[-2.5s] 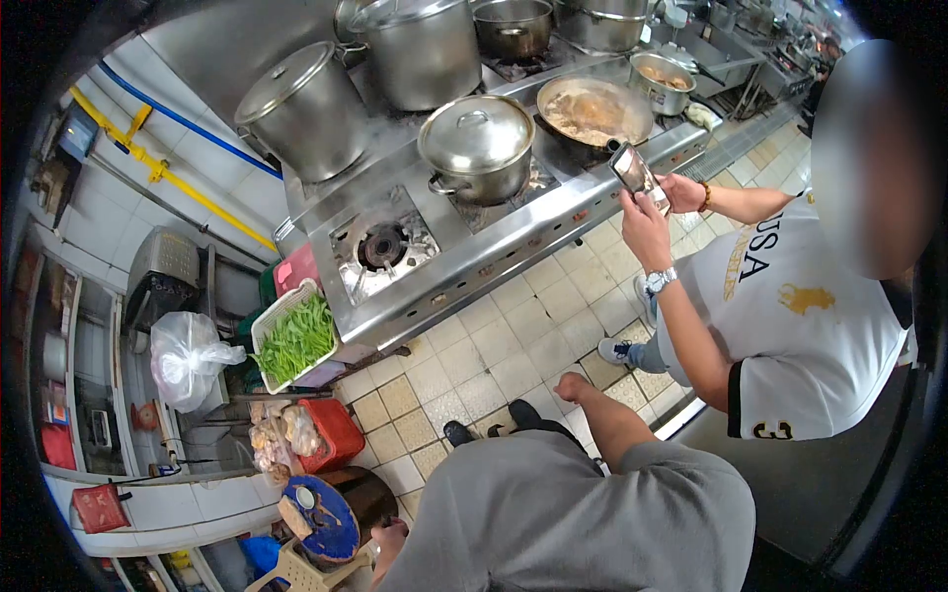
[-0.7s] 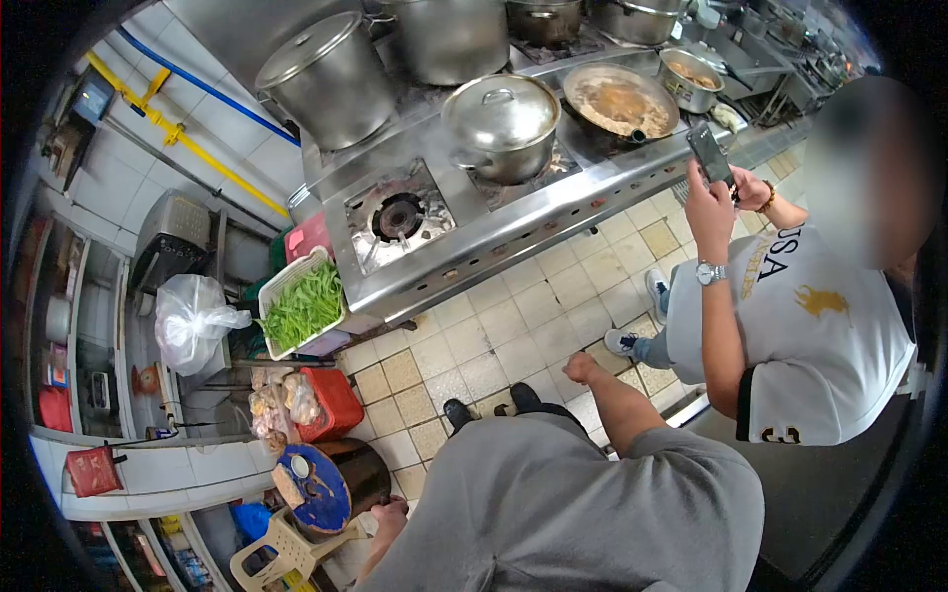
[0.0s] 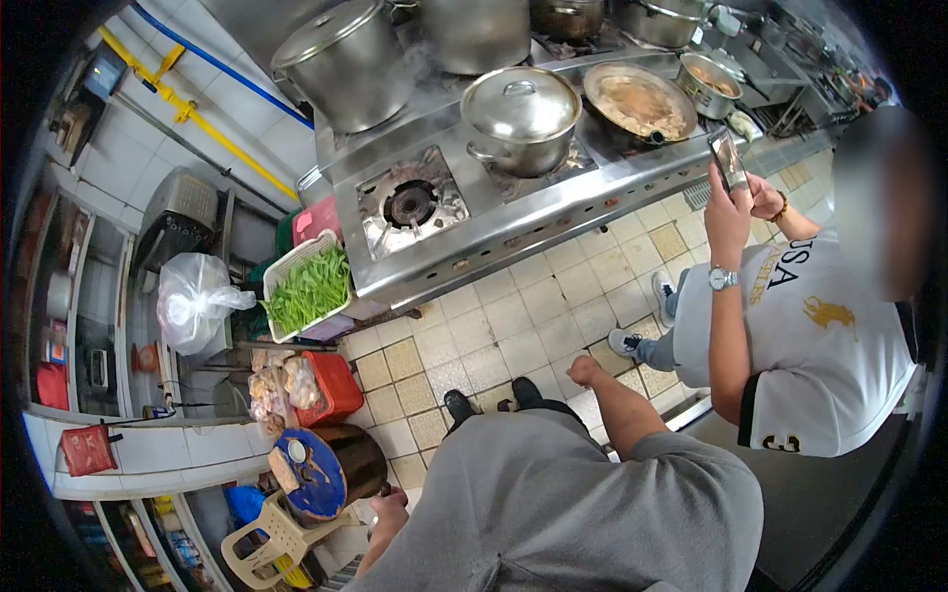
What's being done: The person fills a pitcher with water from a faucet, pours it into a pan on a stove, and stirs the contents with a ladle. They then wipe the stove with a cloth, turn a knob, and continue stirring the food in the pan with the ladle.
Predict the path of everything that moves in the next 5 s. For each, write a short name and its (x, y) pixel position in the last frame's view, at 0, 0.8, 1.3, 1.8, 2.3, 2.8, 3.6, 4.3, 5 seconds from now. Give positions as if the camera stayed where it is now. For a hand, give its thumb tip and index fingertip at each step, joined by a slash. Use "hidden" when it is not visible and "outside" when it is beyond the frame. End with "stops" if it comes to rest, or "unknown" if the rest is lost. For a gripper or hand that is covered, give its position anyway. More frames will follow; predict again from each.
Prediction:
long steel ladle with wooden handle: (373, 503) (377, 517) (379, 518) (379, 518) (382, 525) (377, 515) (384, 493) (365, 479) (342, 457)
left hand: (375, 488)/(379, 485) (376, 492)/(383, 488) (376, 494)/(384, 490) (377, 494)/(383, 490) (380, 499)/(386, 494) (374, 493)/(381, 488) (376, 490)/(383, 485) (365, 468)/(366, 472) (339, 454)/(342, 462)
right hand: (566, 366)/(578, 375) (566, 363)/(578, 372) (562, 362)/(574, 374) (567, 368)/(580, 377) (562, 369)/(575, 379) (562, 368)/(576, 377) (560, 369)/(574, 379) (539, 383)/(551, 392) (520, 414)/(530, 425)

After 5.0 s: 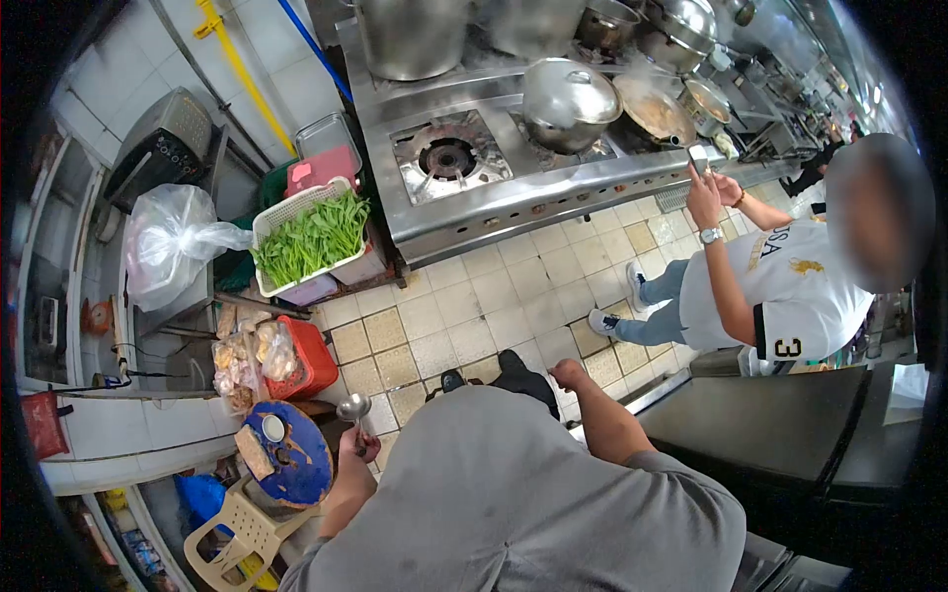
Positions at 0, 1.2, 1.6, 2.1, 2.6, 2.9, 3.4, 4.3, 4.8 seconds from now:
long steel ladle with wooden handle: (357, 423) (589, 288) (628, 284) (630, 318) (613, 323) (604, 326) (607, 327) (662, 286) (728, 167)
left hand: (353, 421)/(359, 429) (589, 300)/(593, 310) (621, 295)/(614, 291) (463, 350)/(463, 359) (510, 338)/(500, 338) (508, 328)/(500, 333) (596, 194)/(580, 200) (476, 354)/(466, 356) (485, 306)/(478, 310)
right hand: (548, 367)/(557, 378) (585, 293)/(581, 310) (620, 289)/(620, 293) (622, 331)/(627, 335) (607, 341)/(610, 343) (597, 339)/(597, 342) (601, 342)/(600, 344) (654, 326)/(657, 318) (724, 202)/(723, 197)

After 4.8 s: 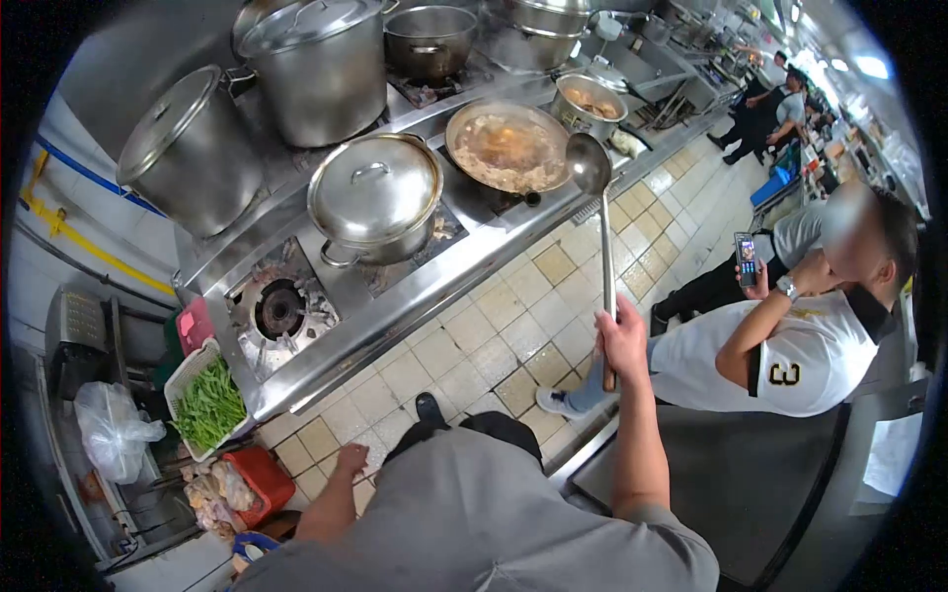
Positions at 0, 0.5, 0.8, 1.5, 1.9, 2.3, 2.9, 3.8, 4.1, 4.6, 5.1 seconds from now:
long steel ladle with wooden handle: (606, 244) (607, 190) (614, 169) (603, 136) (613, 134) (615, 139) (610, 142) (599, 165) (586, 165) (565, 150) (540, 126)
left hand: (367, 447)/(365, 448) (387, 405)/(383, 407) (443, 392)/(437, 395) (550, 202)/(529, 184) (551, 189)/(535, 179) (547, 188)/(532, 181) stops
right hand: (600, 311)/(601, 296) (617, 233)/(614, 231) (629, 206)/(625, 200) (624, 162)/(616, 155) (648, 160)/(635, 153) (660, 166)/(647, 160) (655, 168)/(642, 161) (649, 186)/(634, 184) (636, 184)/(623, 187) (608, 164)/(597, 171) (572, 147)/(570, 150)

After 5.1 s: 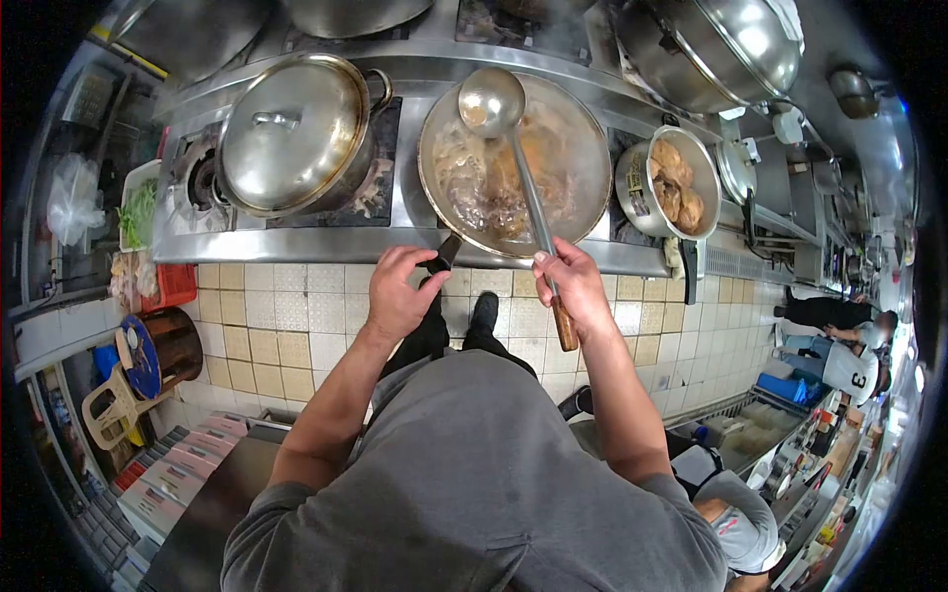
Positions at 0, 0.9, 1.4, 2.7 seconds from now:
long steel ladle with wooden handle: (526, 185) (510, 235) (546, 271) (576, 286)
right hand: (539, 252)/(537, 252) (533, 307)/(523, 291) (583, 345)/(566, 327) (610, 371)/(603, 344)

